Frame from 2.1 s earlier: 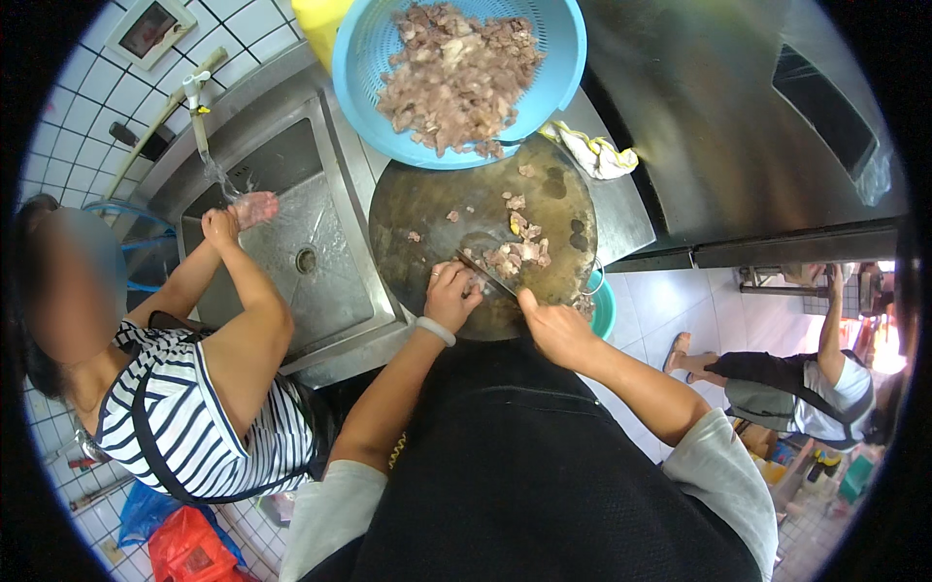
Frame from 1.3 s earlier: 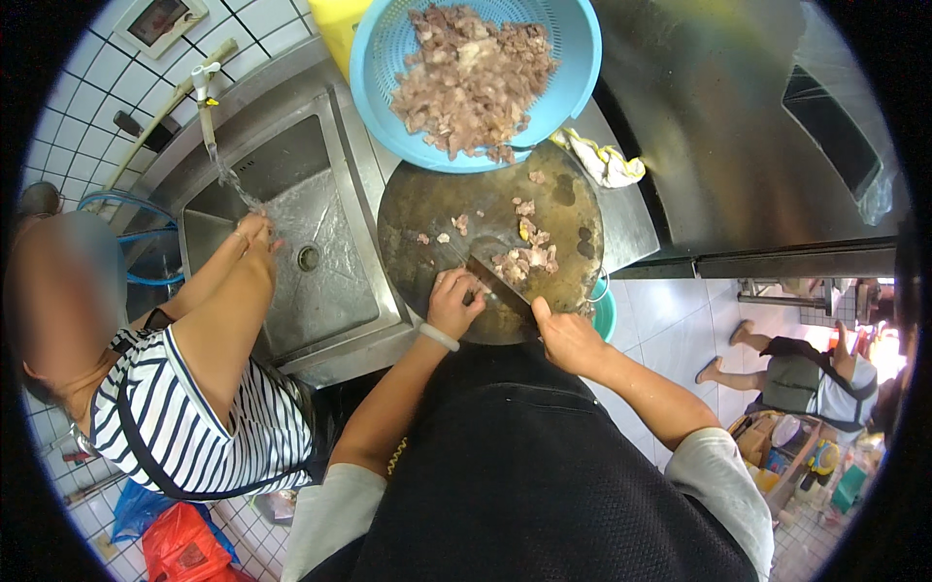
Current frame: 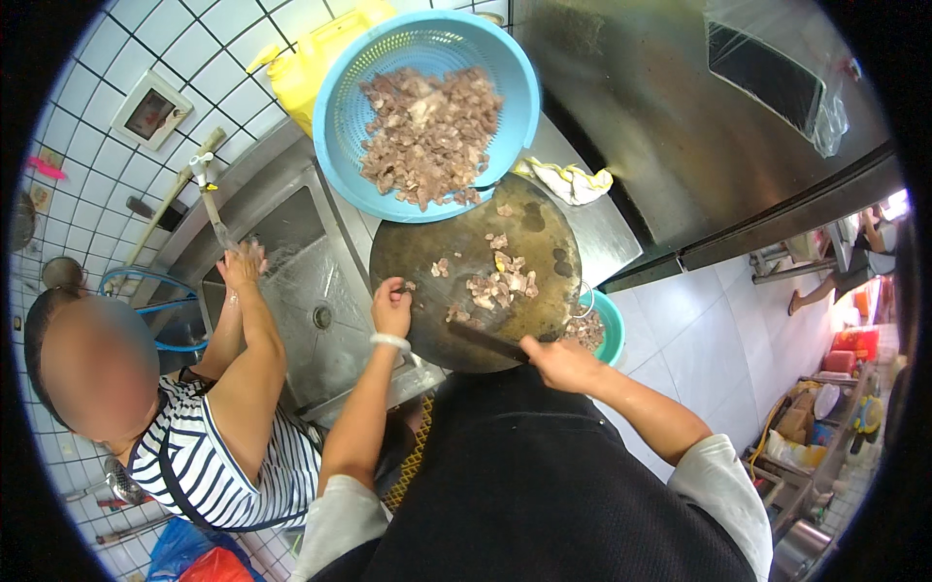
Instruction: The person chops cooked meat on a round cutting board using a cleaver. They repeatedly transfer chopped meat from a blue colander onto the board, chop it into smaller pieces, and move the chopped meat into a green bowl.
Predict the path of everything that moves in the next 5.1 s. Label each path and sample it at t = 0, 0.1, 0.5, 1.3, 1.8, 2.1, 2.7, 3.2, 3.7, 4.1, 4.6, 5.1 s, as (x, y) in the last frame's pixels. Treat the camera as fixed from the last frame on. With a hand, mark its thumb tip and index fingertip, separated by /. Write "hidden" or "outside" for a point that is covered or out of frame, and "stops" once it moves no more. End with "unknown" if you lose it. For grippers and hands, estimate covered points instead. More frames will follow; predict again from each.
cleaver with wooden handle: (488, 340) (477, 344) (477, 300) (502, 296) (426, 282) (505, 311) (463, 313) (468, 322) (450, 312) (468, 330) (460, 318) (460, 327)
left hand: (407, 294)/(400, 279) (411, 285)/(411, 271) (437, 192)/(419, 190) (455, 345)/(449, 337) (465, 337)/(466, 327) (471, 334)/(465, 326) (462, 327)/(458, 315) (459, 331)/(458, 324) (462, 334)/(459, 325) (459, 340)/(456, 332) (464, 334)/(461, 328) (455, 334)/(456, 328)
right hand: (539, 364)/(531, 346) (532, 371)/(516, 353) (528, 336)/(516, 315) (544, 338)/(536, 314) (471, 329)/(466, 307) (542, 340)/(542, 323) (511, 343)/(503, 328) (513, 343)/(504, 330) (503, 345)/(493, 328) (513, 351)/(503, 335) (502, 348)/(491, 329) (502, 352)/(496, 337)

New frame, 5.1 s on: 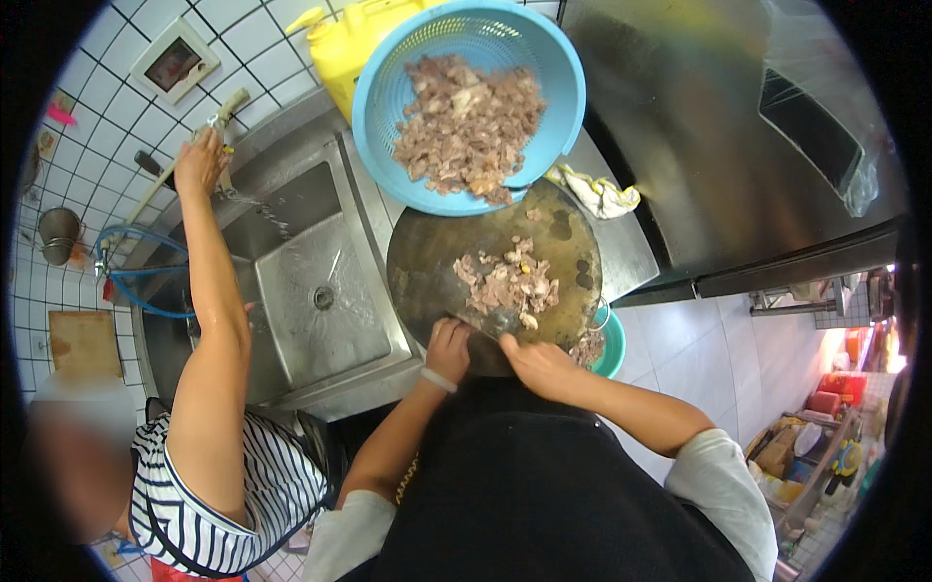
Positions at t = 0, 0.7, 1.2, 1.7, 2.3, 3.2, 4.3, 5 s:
cleaver with wooden handle: (475, 326) (451, 286) (532, 349) (518, 316) (489, 328) (504, 311) (465, 322) (519, 261)
left hand: (466, 332)/(468, 326) (462, 334)/(465, 324) (488, 274)/(487, 271) (469, 339)/(473, 328) (472, 334)/(474, 327) (475, 334)/(475, 330) (469, 340)/(471, 334) (501, 316)/(511, 253)
right hand: (514, 356)/(510, 340) (497, 324)/(496, 302) (584, 374)/(580, 357) (561, 355)/(556, 338) (532, 351)/(526, 338) (550, 359)/(544, 339) (502, 359)/(500, 347) (551, 300)/(551, 284)

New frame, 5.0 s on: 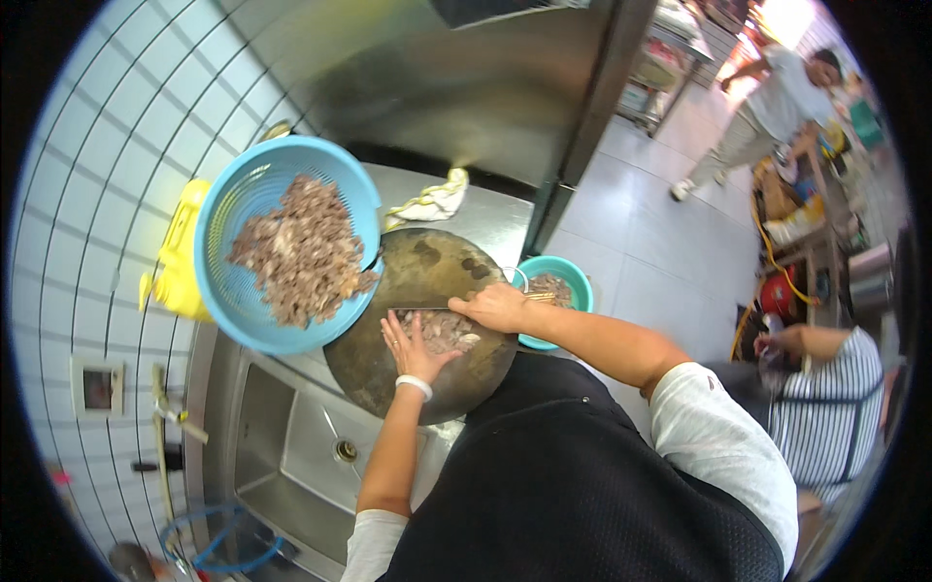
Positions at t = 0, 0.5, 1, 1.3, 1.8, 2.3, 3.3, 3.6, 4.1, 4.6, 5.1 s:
cleaver with wooden handle: (424, 310) (482, 298) (464, 332) (578, 320) (587, 316) (588, 275) (460, 304) (461, 322) (423, 360) (432, 354) (438, 326)
pile of chopped meat: (440, 332) (445, 329) (438, 308) (556, 295) (544, 302) hidden hidden hidden hidden hidden hidden
left hand: (457, 354)/(416, 309) (465, 354)/(439, 310) (465, 315)/(449, 296) (575, 302)/(557, 284) (556, 307)/(546, 308) (423, 315)/(413, 310) (446, 358)/(439, 352) (450, 360)/(443, 359) (455, 356)/(452, 352) (459, 358)/(452, 355) (452, 360)/(446, 359)
right hand: (472, 311)/(461, 301) (501, 337)/(510, 306) (475, 352)/(483, 333) (583, 341)/(589, 323) (592, 321)/(593, 316) (615, 281)/(606, 272) (500, 291)/(478, 278) (516, 305)/(495, 299) (478, 341)/(461, 340) (487, 335)/(472, 334) (488, 313)/(468, 305)

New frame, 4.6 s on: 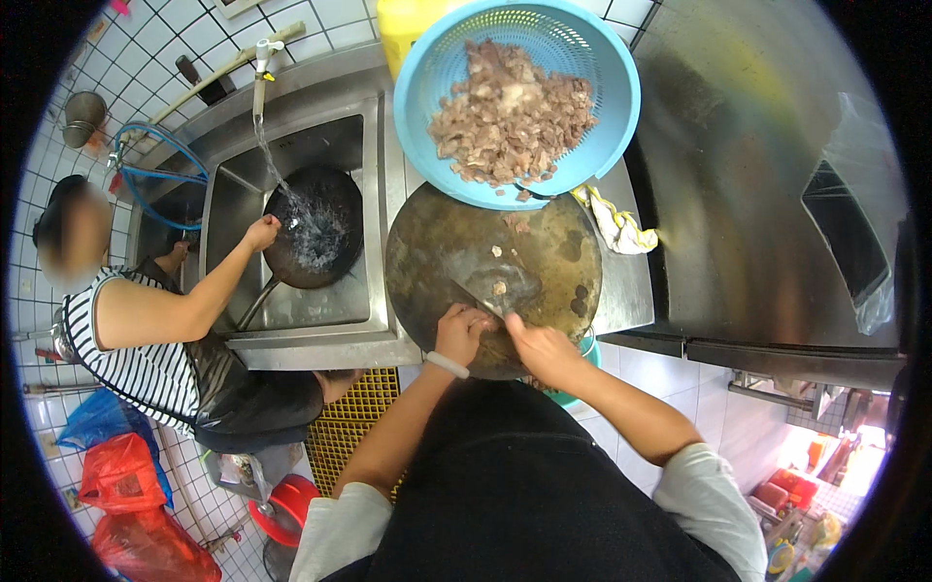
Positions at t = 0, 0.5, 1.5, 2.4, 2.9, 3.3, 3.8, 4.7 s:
cleaver with wooden handle: (481, 300) (509, 290) (524, 298) (494, 291) (466, 280) (495, 334) stops
left hand: (485, 323)/(485, 316) (479, 317)/(478, 311) (480, 305)/(481, 310) (472, 332)/(471, 321) (477, 338)/(478, 330) stops
right hand: (526, 345)/(521, 331) (545, 333)/(545, 311) (554, 333)/(559, 314) (538, 349)/(539, 327) (511, 328)/(510, 308) (547, 381)/(541, 366) (549, 379)/(538, 359) (544, 372)/(538, 357)

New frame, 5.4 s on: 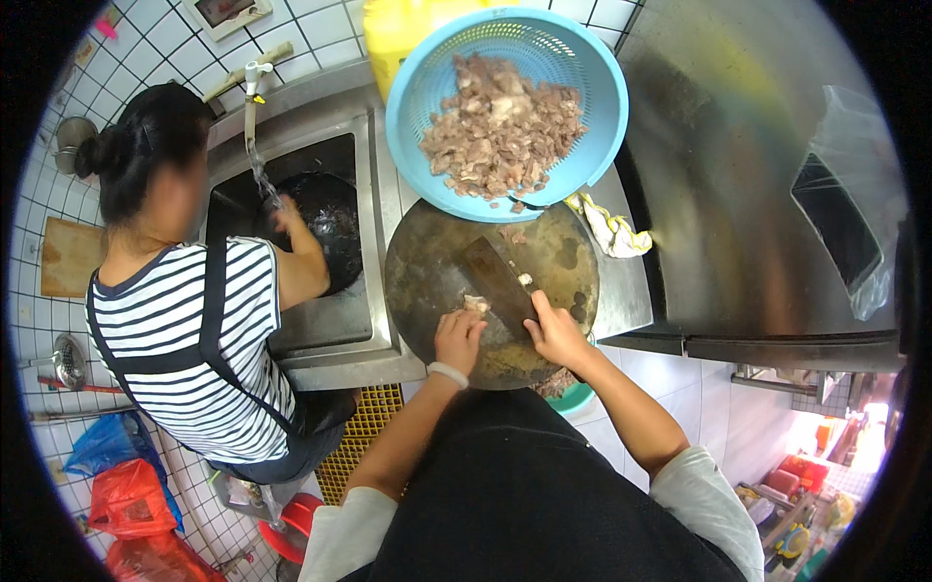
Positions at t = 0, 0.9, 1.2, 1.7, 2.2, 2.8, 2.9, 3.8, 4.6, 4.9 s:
cleaver with wooden handle: (497, 285) (495, 279) (484, 267) (478, 262) (472, 272) (487, 268) (484, 269) (485, 288) (462, 273) (529, 252)
left hand: (482, 323)/(476, 316) (472, 316)/(473, 306) (474, 321)/(476, 311) (481, 318)/(479, 310) (480, 315)/(478, 309) (482, 317)/(480, 309) (480, 317)/(478, 311) (484, 309)/(487, 304) (496, 327)/(499, 319) (473, 297)/(474, 288)
right hand: (529, 322)/(535, 302) (529, 315)/(533, 299) (530, 324)/(529, 304) (518, 318)/(516, 300) (508, 314)/(507, 298) (513, 294)/(519, 278) (518, 303)/(522, 285) (532, 322)/(526, 305) (492, 299)/(493, 283) (545, 282)/(551, 259)

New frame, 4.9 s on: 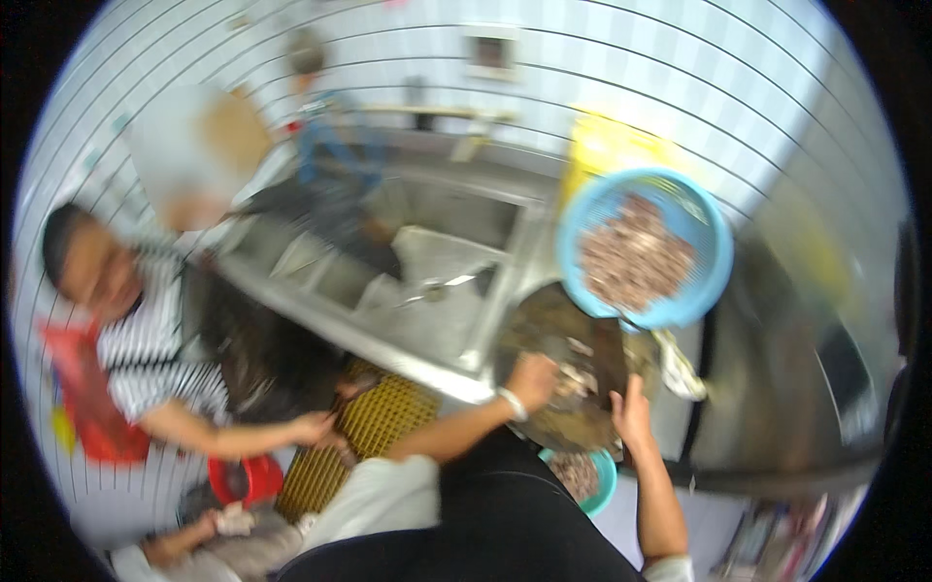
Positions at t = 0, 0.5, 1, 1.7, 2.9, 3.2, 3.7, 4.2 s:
cleaver with wooden handle: (613, 364) (544, 385) (556, 373) (592, 384) (557, 382) (563, 376) (547, 401) (549, 418)
left hand: (549, 381)/(553, 374) (589, 274)/(600, 250) (578, 264)/(591, 246) (559, 355)/(563, 323) (546, 410)/(549, 402) (533, 405)/(535, 396) (532, 407)/(537, 402) (536, 347)/(545, 345)
right hand: (614, 393)/(628, 376) (569, 426)/(560, 406) (565, 412)/(566, 390) (586, 428)/(599, 404) (563, 437)/(569, 418) (581, 437)/(585, 418) (567, 444)/(571, 430) (569, 464)/(575, 450)

